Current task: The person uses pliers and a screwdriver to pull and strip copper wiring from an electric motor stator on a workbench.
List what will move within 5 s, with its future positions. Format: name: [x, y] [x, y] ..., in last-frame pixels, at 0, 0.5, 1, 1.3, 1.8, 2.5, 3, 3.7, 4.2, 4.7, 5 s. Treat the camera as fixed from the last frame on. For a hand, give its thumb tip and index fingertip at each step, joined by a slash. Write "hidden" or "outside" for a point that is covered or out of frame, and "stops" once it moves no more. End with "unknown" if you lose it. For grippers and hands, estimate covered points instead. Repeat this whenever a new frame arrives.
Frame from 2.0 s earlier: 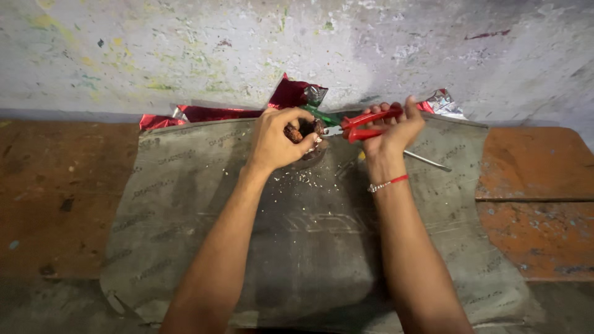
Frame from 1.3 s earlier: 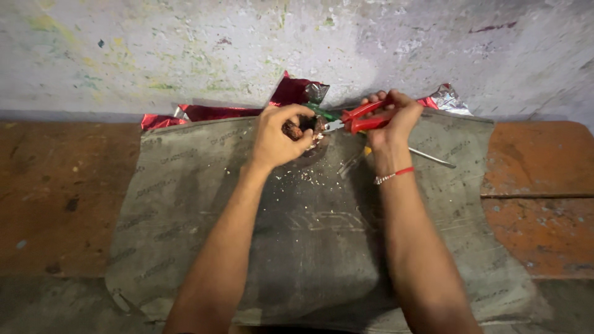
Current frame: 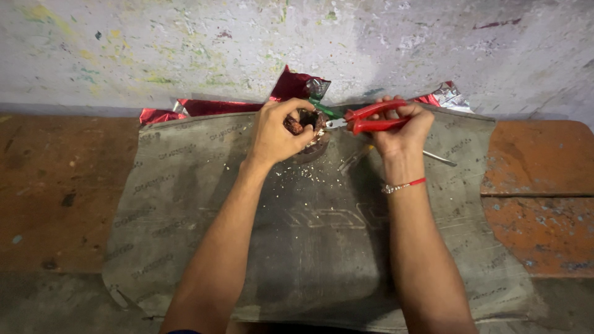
right hand: [404, 108]/[397, 98] [418, 101]/[407, 105] [431, 92]/[405, 91] [432, 93]/[413, 106] [443, 79]/[419, 106] [402, 107]/[417, 92] [401, 109]/[414, 90] [412, 103]/[408, 104] [417, 87]/[404, 105] [417, 89]/[403, 106] [396, 86]/[395, 99]

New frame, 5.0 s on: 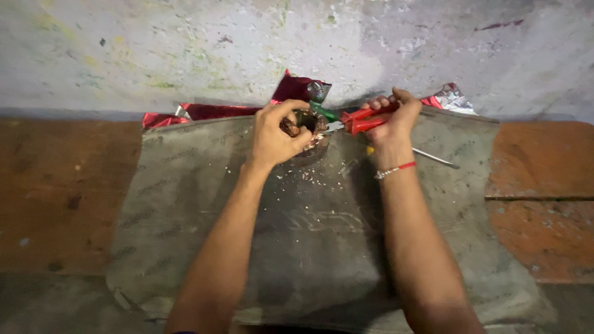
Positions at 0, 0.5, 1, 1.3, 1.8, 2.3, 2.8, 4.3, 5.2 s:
copper-wound motor stator: [306, 138] [300, 137] [303, 137] [303, 136] [303, 134] [304, 135] [286, 119] [286, 124] [287, 127]
red-handled cutting pliers: [360, 120] [362, 137] [351, 176] [351, 176] [351, 176] [351, 176] [351, 176] [342, 139] [339, 156]
left hand: [304, 127]/[307, 107] [296, 126]/[298, 107] [301, 129]/[301, 109] [301, 128]/[302, 109] [300, 131]/[304, 110] [297, 125]/[301, 104] [272, 101]/[251, 81] [282, 112]/[258, 72] [280, 117]/[262, 67]
right hand: [396, 86]/[395, 99] [411, 89]/[412, 84] [339, 131]/[344, 133] [321, 128]/[327, 127] [319, 123]/[332, 138] [322, 122]/[331, 138] [365, 141]/[364, 129] [360, 151]/[332, 120] [358, 169]/[339, 159]

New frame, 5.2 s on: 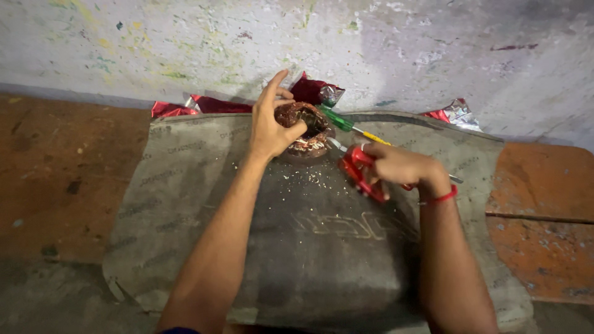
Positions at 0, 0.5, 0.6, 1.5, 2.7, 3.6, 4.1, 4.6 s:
red-handled cutting pliers: [358, 165] [362, 162] [368, 147] [357, 116] [357, 129] [357, 122] [355, 124] [362, 136]
left hand: [298, 121]/[285, 69] [299, 118]/[279, 67] [297, 115]/[274, 68] [290, 106]/[258, 74] [296, 110]/[264, 66] [291, 112]/[264, 66] [292, 114]/[267, 66] [296, 122]/[283, 68]
right hand: [372, 179]/[353, 167] [381, 174]/[353, 155] [384, 171]/[354, 137] [360, 133]/[339, 104] [367, 143]/[351, 118] [356, 132]/[340, 106] [372, 141]/[349, 112] [378, 145]/[359, 135]

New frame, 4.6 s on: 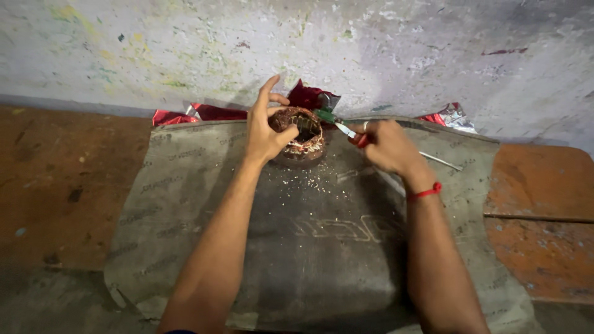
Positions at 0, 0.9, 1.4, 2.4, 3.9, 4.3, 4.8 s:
copper-wound motor stator: [299, 137] [295, 141] [298, 141] [297, 143] [305, 135] [302, 137] [311, 140]
red-handled cutting pliers: [357, 138] [387, 130] [379, 179] [370, 188] stops
flat metal saw blade: hidden [383, 171] [378, 156] [369, 122] [325, 152] [333, 148] [374, 145]
left hand: [292, 126]/[278, 73] [288, 109]/[285, 88] [289, 114]/[286, 95] [290, 113]/[289, 100] [287, 109]/[284, 101] [288, 112]/[286, 104] [304, 114]/[306, 110]
right hand: [373, 147]/[355, 138] [385, 133]/[384, 119] [376, 169]/[372, 156] [395, 110]/[383, 126] [314, 169]/[311, 142] [321, 155]/[318, 137] [395, 122]/[376, 115]

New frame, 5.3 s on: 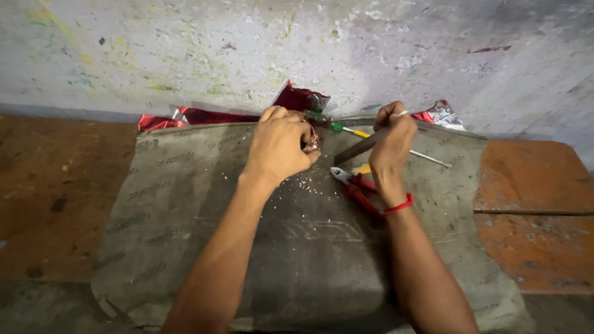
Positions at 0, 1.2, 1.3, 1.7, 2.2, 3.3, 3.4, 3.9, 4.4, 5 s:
copper-wound motor stator: [304, 141] [288, 127] [290, 128] [300, 134] [285, 129] [284, 127] [284, 127] [284, 126] [280, 127] [279, 127]
flat metal saw blade: [359, 148] [339, 96] [336, 95] [321, 105] [323, 106] [300, 130] [300, 130] [302, 128] [291, 130] [302, 128]
left hand: [318, 153]/[305, 142] [281, 115]/[280, 115] [282, 115]/[281, 116] [301, 131]/[296, 134] [275, 118]/[275, 118] [267, 105]/[265, 100] [267, 99]/[258, 91] [263, 98]/[257, 94] [254, 99]/[255, 96] [253, 98]/[253, 96]
right hand: [400, 115]/[383, 124] [354, 125]/[353, 117] [348, 121]/[349, 120] [328, 122]/[325, 126] [329, 126]/[323, 125] [318, 128]/[320, 126] [318, 129]/[320, 128] [320, 127]/[320, 126] [309, 129]/[309, 127] [320, 127]/[324, 131]

